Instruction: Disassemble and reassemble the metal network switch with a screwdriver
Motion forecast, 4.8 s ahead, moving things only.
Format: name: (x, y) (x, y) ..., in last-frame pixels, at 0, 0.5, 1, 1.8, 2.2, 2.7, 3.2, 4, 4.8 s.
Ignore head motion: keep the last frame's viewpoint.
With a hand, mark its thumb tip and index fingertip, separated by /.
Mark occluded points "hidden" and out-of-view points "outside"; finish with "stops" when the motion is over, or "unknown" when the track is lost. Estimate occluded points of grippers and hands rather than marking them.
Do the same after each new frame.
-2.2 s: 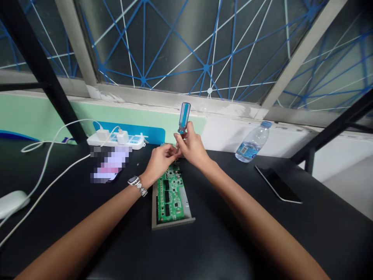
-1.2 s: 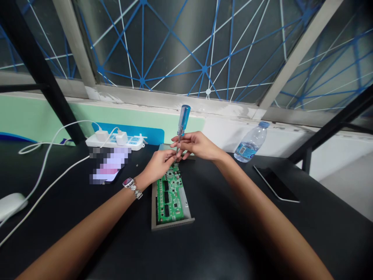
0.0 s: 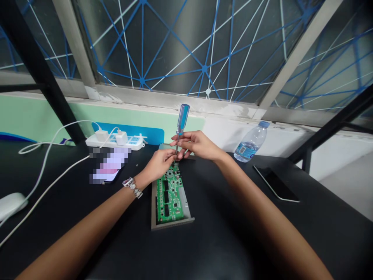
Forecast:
left hand: (179, 156)/(182, 160) (181, 156)/(176, 156) unknown
right hand: (176, 144)/(172, 142) (174, 145)/(181, 146) (175, 145)/(172, 144) (173, 146)/(174, 145) (173, 146)/(176, 147) (172, 144)/(182, 147) (176, 143)/(175, 143) (180, 135)/(181, 139) (177, 139)/(178, 143)

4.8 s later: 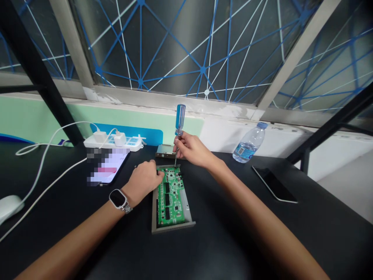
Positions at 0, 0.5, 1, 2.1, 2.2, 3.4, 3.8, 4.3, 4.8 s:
blue-handled screwdriver: (178, 134) (179, 133) (180, 132) (185, 129) (185, 130) (177, 129) (176, 132) (172, 136) (171, 138)
open metal network switch with green circuit board: (171, 198) (170, 199) (170, 198) (170, 198) (170, 198) (169, 198) (172, 201) (178, 202) (178, 203)
left hand: (159, 170)/(154, 171) (158, 170)/(154, 172) (158, 171)/(153, 172) (162, 166)/(164, 166) (162, 166)/(163, 166) (159, 167)/(156, 159) (161, 173)/(159, 170) (164, 176)/(162, 172) (164, 176)/(163, 171)
right hand: (175, 141)/(176, 145) (175, 140)/(177, 144) (173, 136)/(173, 141) (178, 131)/(181, 135) (177, 133)/(179, 136) (172, 135)/(171, 143) (171, 138)/(169, 145) (168, 142)/(168, 150) (167, 143)/(166, 151)

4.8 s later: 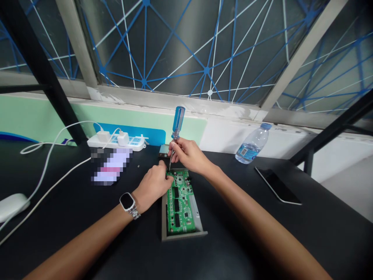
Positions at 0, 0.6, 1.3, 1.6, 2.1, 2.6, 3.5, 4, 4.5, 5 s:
left hand: (168, 176)/(166, 171) (168, 175)/(167, 171) (176, 161)/(173, 162) (177, 162)/(177, 162) (176, 161)/(177, 159) (175, 159)/(174, 160) (177, 160)/(171, 160) (173, 159)/(177, 161) stops

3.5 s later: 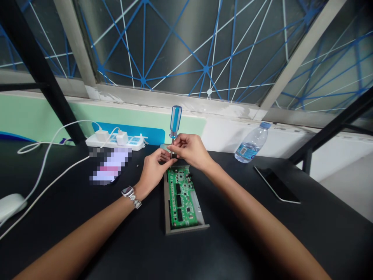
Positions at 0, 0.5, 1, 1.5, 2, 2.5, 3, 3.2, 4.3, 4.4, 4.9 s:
blue-handled screwdriver: (173, 135) (172, 135) (173, 136) (173, 135) (176, 136) (174, 136) (174, 136) (174, 135) (173, 135) (173, 135) (184, 129)
left hand: (176, 160)/(171, 159) (172, 158)/(176, 160) (175, 160)/(175, 157) (174, 158)/(176, 159) (174, 159)/(179, 156) (173, 158)/(178, 157) (173, 159)/(177, 157) (172, 159)/(176, 159) (169, 174)/(174, 162) (169, 174)/(174, 163) (158, 162)/(156, 161)
right hand: (168, 148)/(175, 149) (170, 148)/(167, 146) (170, 148)/(172, 150) (169, 147)/(170, 146) (170, 144)/(175, 144) (175, 139)/(177, 137) (173, 137)/(179, 137) (173, 137)/(179, 137) (171, 137)/(178, 138) (171, 137)/(177, 138) (181, 128)/(189, 127)

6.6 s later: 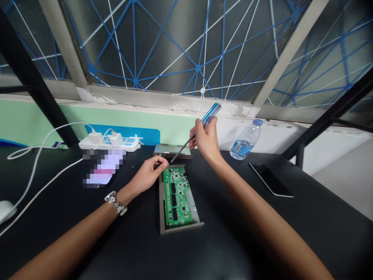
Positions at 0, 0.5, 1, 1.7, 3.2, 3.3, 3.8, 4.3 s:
blue-handled screwdriver: (197, 131) (195, 133) (193, 132) (192, 128) (189, 132) stops
left hand: (168, 163)/(168, 165) (169, 168)/(169, 168) (170, 168)/(171, 170) (180, 167)/(179, 169) (188, 157)/(188, 158) (187, 157)/(189, 159) (186, 158)/(189, 161) (187, 158)/(184, 158)
right hand: (197, 119)/(202, 122) (195, 120)/(200, 123) (190, 120)/(197, 123) (185, 120)/(191, 121) (180, 133)/(187, 134) (179, 137)/(186, 138) (183, 147)/(181, 147) (181, 148)/(186, 148)

